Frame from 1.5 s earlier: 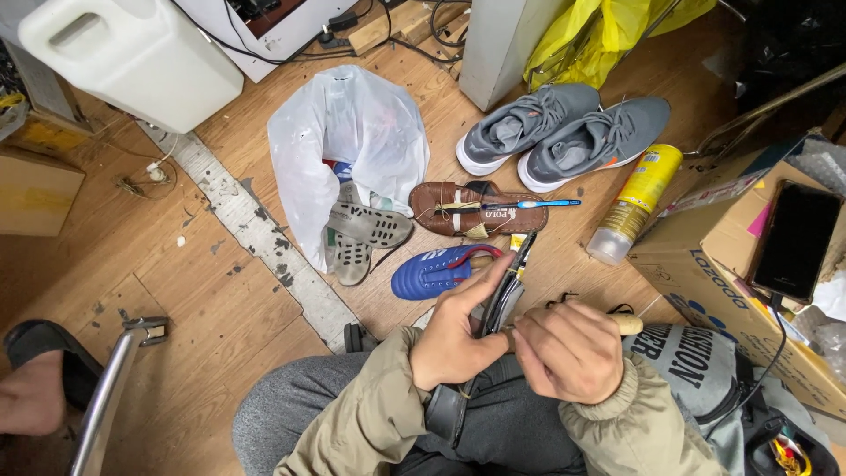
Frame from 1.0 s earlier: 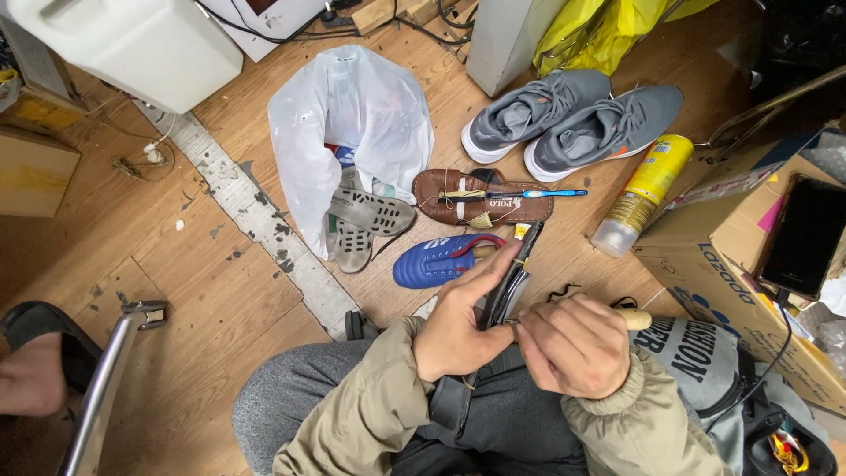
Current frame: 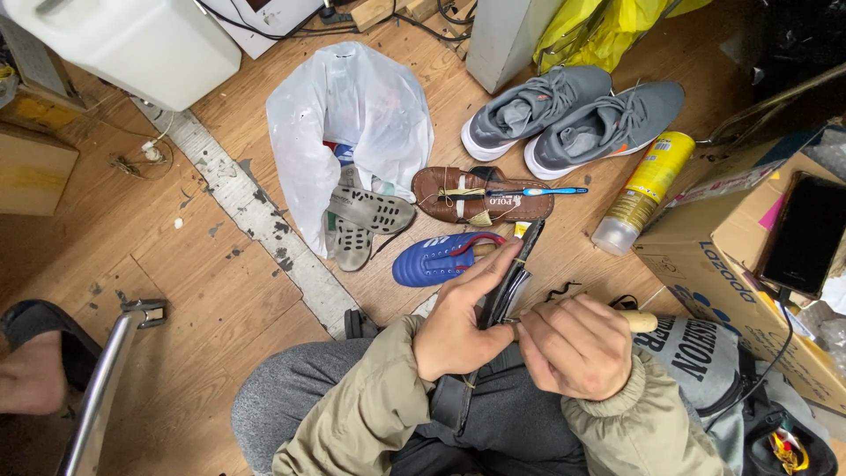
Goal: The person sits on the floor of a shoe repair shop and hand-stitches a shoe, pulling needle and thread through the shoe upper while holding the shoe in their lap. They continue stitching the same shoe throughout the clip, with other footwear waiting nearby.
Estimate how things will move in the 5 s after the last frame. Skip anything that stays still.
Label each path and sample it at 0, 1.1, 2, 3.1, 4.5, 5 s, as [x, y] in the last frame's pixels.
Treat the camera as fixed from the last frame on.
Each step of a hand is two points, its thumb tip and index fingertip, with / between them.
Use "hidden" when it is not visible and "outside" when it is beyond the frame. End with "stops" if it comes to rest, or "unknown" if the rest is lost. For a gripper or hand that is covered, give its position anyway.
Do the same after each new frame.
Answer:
right hand: [521, 322]/[525, 317] [522, 319]/[526, 317] [518, 319]/[521, 314] [522, 319]/[526, 317] [534, 306]/[537, 305] [535, 305]/[538, 304]

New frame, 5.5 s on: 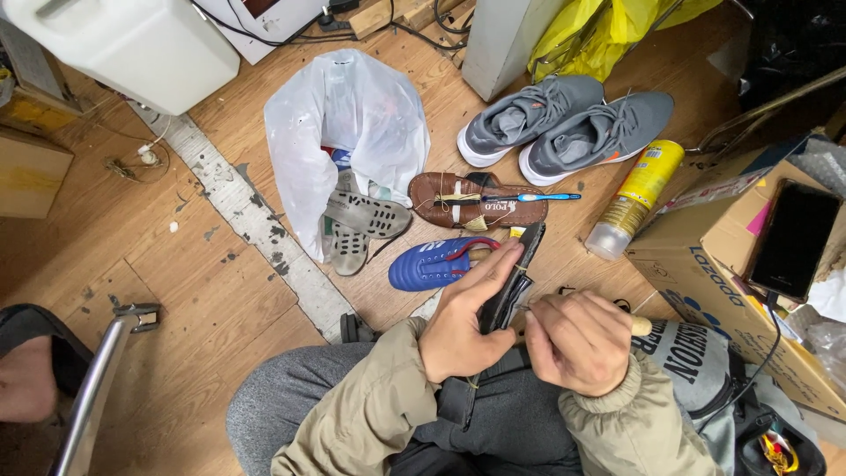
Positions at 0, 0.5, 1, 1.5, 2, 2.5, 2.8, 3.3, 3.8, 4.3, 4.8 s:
black sandal with grey strap: [497, 311] [498, 311] [498, 313] [495, 316] [490, 305] [461, 285] [421, 281] [420, 284] [411, 282] [415, 287] [431, 292]
wooden-handled awl: [638, 327] [638, 328] [644, 332] [625, 301] [655, 369] [615, 313] [553, 252] [531, 267] [503, 285] stops
blue toothbrush: [524, 197] [524, 197] [524, 197] [524, 197] [524, 197] [524, 197] [524, 197] [522, 200] [549, 188] [480, 251] [496, 261]
left hand: [507, 328]/[521, 249] [504, 329]/[522, 248] [506, 330]/[525, 246] [503, 329]/[524, 248] [503, 310]/[503, 237] [479, 287]/[483, 244] [440, 267]/[449, 250] [440, 282]/[441, 265] [434, 288]/[428, 256] [433, 305]/[417, 218] [445, 309]/[430, 216]
right hand: [530, 309]/[533, 310] [538, 302]/[541, 300] [539, 294]/[537, 296] [582, 261]/[574, 260] [576, 265]/[561, 263] [565, 254]/[555, 242] [544, 241]/[537, 235] [535, 217]/[528, 202] [560, 199]/[556, 194] [513, 253]/[491, 254] [516, 258]/[502, 256]

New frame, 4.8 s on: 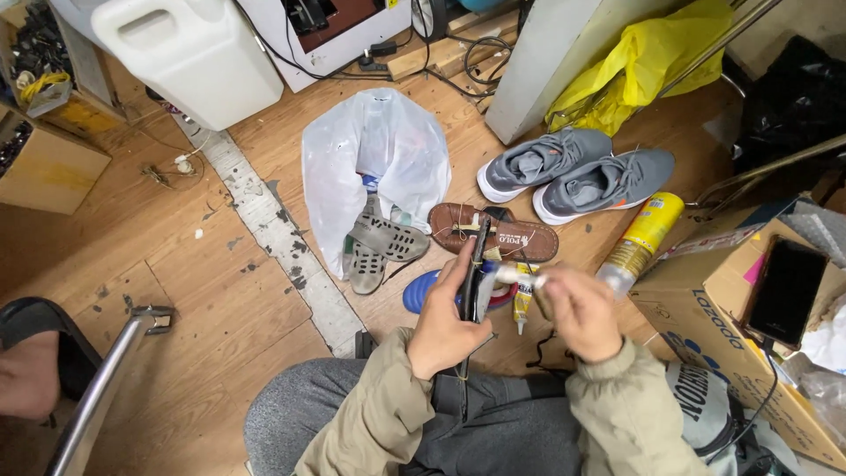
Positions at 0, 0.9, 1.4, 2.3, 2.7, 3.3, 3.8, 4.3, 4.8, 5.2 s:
black sandal with grey strap: [472, 304] [473, 303] [507, 294] [529, 302] stops
wooden-handled awl: [543, 304] hidden hidden [703, 347] [704, 346] [696, 344] [700, 350] [685, 353] stops
blue toothbrush: [531, 280] [539, 239] [565, 234] stops
left hand: [483, 321]/[475, 235] [491, 320]/[473, 234] [523, 309]/[509, 217] [530, 327]/[533, 233] [527, 331]/[526, 236] [527, 326]/[519, 233] stops
right hand: [548, 280]/[533, 277] [528, 261]/[531, 253] [584, 226]/[567, 222] [586, 302]/[583, 301] [580, 314]/[575, 305] [582, 305]/[581, 301] [590, 305]/[590, 301] [574, 304]/[574, 305] [572, 306]/[572, 304] [578, 302]/[575, 295]

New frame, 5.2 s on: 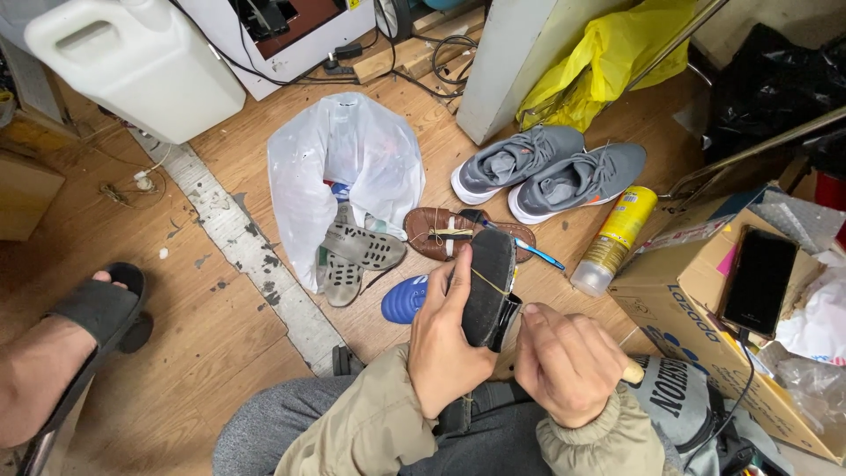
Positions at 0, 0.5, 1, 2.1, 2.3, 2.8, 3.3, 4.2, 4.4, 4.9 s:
wooden-handled awl: [631, 372] [622, 375] [627, 373] [624, 377] [625, 377] [622, 376] [614, 385] stops

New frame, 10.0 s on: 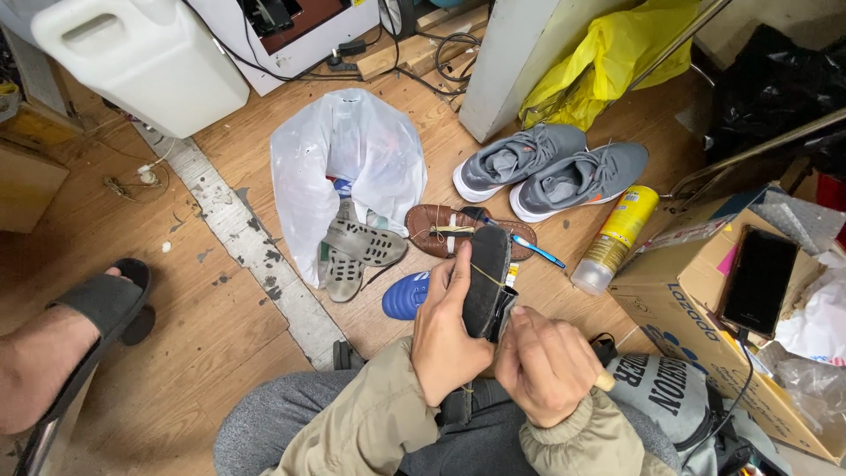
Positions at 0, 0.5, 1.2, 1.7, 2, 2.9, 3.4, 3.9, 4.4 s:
wooden-handled awl: [604, 381] [621, 371] [609, 368] stops
right hand: [519, 321]/[516, 312] [536, 318]/[534, 306] [518, 316]/[516, 310] [520, 316]/[515, 311] [518, 315]/[515, 311] [524, 311]/[520, 303] [526, 311]/[521, 302] [522, 315]/[517, 302] [521, 317]/[516, 306]

